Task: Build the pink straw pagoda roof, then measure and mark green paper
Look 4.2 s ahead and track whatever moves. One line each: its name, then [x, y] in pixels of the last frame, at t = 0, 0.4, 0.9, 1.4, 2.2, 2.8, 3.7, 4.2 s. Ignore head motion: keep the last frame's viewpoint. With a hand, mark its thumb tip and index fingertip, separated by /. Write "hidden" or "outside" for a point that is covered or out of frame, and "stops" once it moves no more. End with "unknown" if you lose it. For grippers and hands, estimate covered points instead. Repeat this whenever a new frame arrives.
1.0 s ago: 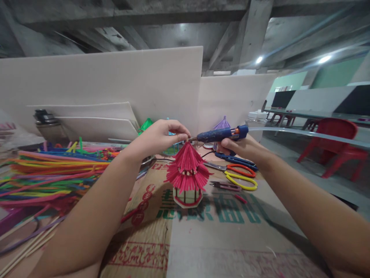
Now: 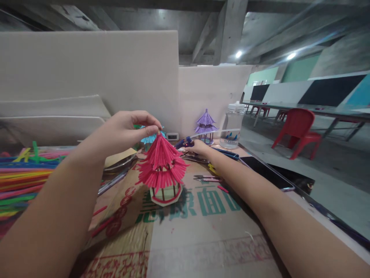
pink straw pagoda: [163, 169] [166, 171] [171, 173] [172, 173] [172, 175] [172, 175] [173, 175] [176, 176]
short pink straw piece: [223, 188] [223, 188] [201, 162] [177, 132] [175, 136] [176, 137] [177, 138] [179, 138]
left hand: [159, 130]/[158, 132] [163, 129]/[162, 131] [169, 132]/[170, 135] [173, 132]/[172, 136] [172, 132]/[174, 136] [174, 137]/[175, 138] [175, 137]/[175, 138] [177, 139]/[177, 140]
right hand: [185, 151]/[187, 148] [203, 158]/[206, 160] [220, 180]/[219, 181] [182, 131]/[181, 135] [183, 139]/[176, 141] [184, 138]/[177, 140] [184, 138]/[179, 139] [180, 138]/[177, 139]

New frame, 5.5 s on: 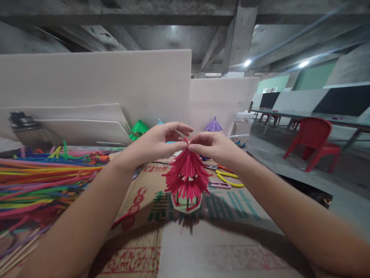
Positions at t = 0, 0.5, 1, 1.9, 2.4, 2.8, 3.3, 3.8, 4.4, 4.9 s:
pink straw pagoda: [187, 178] [186, 180] [186, 179] [181, 185] [185, 188] [195, 174] stops
short pink straw piece: [187, 142] [188, 144] [186, 144] [188, 145] [195, 148] [195, 143] [198, 144] [193, 141] [191, 143] [190, 143]
left hand: [189, 145]/[192, 135] [187, 146]/[185, 144] [183, 144]/[182, 147] [191, 147]/[182, 152] [190, 155]/[184, 154] [190, 148]/[192, 146] [196, 151]/[198, 149] [195, 147]/[197, 139] [195, 143]/[197, 140] [192, 147]/[191, 149]
right hand: [188, 148]/[185, 148] [188, 147]/[188, 145] [188, 145]/[188, 147] [187, 145]/[187, 148] [196, 136]/[197, 145] [196, 138]/[195, 146] [200, 135]/[201, 141] [197, 143]/[194, 143] [193, 144]/[191, 147] [193, 145]/[186, 144]

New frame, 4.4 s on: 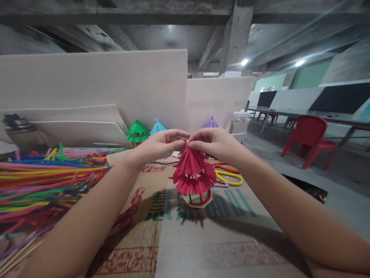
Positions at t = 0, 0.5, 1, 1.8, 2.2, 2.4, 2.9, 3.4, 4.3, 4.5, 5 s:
short pink straw piece: [187, 143] [187, 142] [190, 143] [194, 143] [194, 142] [196, 135] [194, 136] [192, 136] [199, 141] stops
left hand: [191, 142]/[194, 139] [188, 147]/[188, 148] [193, 147]/[189, 147] [196, 149]/[199, 148] [197, 151]/[197, 150] [195, 149]/[195, 148] [196, 133]/[198, 141] [196, 135]/[192, 144] [196, 141]/[197, 144] [198, 143]/[198, 144] [200, 144]/[197, 147]
right hand: [189, 144]/[187, 146] [190, 144]/[183, 144] [191, 143]/[189, 145] [200, 145]/[199, 146] [199, 141]/[198, 142] [201, 134]/[199, 136] [200, 132]/[196, 136] [201, 135]/[194, 137] [202, 142]/[201, 143] stops

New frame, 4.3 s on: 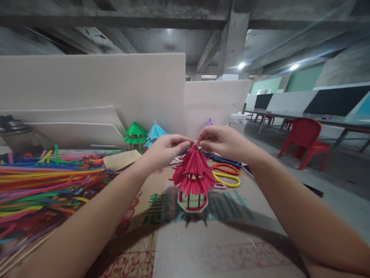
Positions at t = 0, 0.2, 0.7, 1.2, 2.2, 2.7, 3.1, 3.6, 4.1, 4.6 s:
pink straw pagoda: [194, 177] [193, 177] [194, 178] [197, 183] [197, 185] stops
short pink straw piece: [196, 143] [195, 143] [195, 145] [197, 146] [197, 147] [194, 148] [192, 146] [187, 145] [194, 148] [200, 151]
left hand: [193, 143]/[194, 146] [196, 145]/[195, 146] [197, 146]/[194, 148] [198, 148]/[193, 143] [201, 148]/[191, 155] [196, 146]/[192, 152] [199, 153]/[196, 152] [201, 153]/[199, 156] stops
right hand: [199, 144]/[198, 145] [201, 146]/[198, 146] [201, 146]/[198, 146] [199, 144]/[199, 145] [198, 151]/[198, 152] [198, 152]/[197, 153] [196, 152]/[200, 151] [194, 146]/[187, 148] [199, 146]/[199, 149] [207, 149]/[206, 155]

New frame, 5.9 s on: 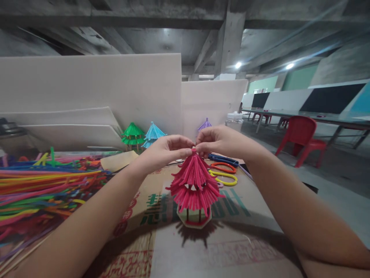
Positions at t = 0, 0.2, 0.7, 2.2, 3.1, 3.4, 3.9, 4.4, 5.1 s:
short pink straw piece: hidden hidden hidden [108, 229] [108, 229] [129, 203] [186, 132] [199, 135] [202, 132]
right hand: [194, 150]/[199, 151] [192, 148]/[200, 151] [197, 152]/[201, 157] [205, 127]/[210, 132] [201, 133]/[207, 139] [201, 134]/[207, 142] [202, 131]/[203, 136] [202, 141]/[197, 144] [209, 135]/[207, 134]

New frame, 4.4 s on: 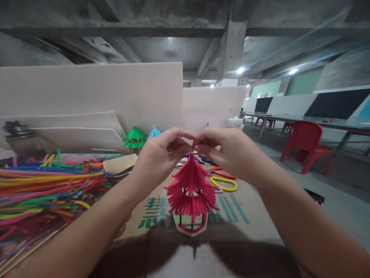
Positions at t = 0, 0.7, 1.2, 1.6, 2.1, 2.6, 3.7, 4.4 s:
pink straw pagoda: [191, 193] [190, 191] [188, 187] [185, 185] stops
short pink straw piece: [194, 141] [197, 138] [191, 147] [191, 151] [190, 151] [190, 150] [191, 150] hidden
left hand: [192, 146]/[193, 140] [196, 157]/[192, 162] [190, 154]/[194, 160] [191, 154]/[193, 153] [190, 153]/[190, 155] [190, 150]/[189, 152] [191, 153]/[189, 152] [192, 155]/[189, 155]
right hand: [199, 146]/[194, 149] [206, 140]/[203, 140] [201, 145]/[196, 147] [200, 151]/[197, 152] [201, 152]/[197, 154] [200, 152]/[197, 154] [201, 152]/[197, 153] [192, 158]/[187, 163]

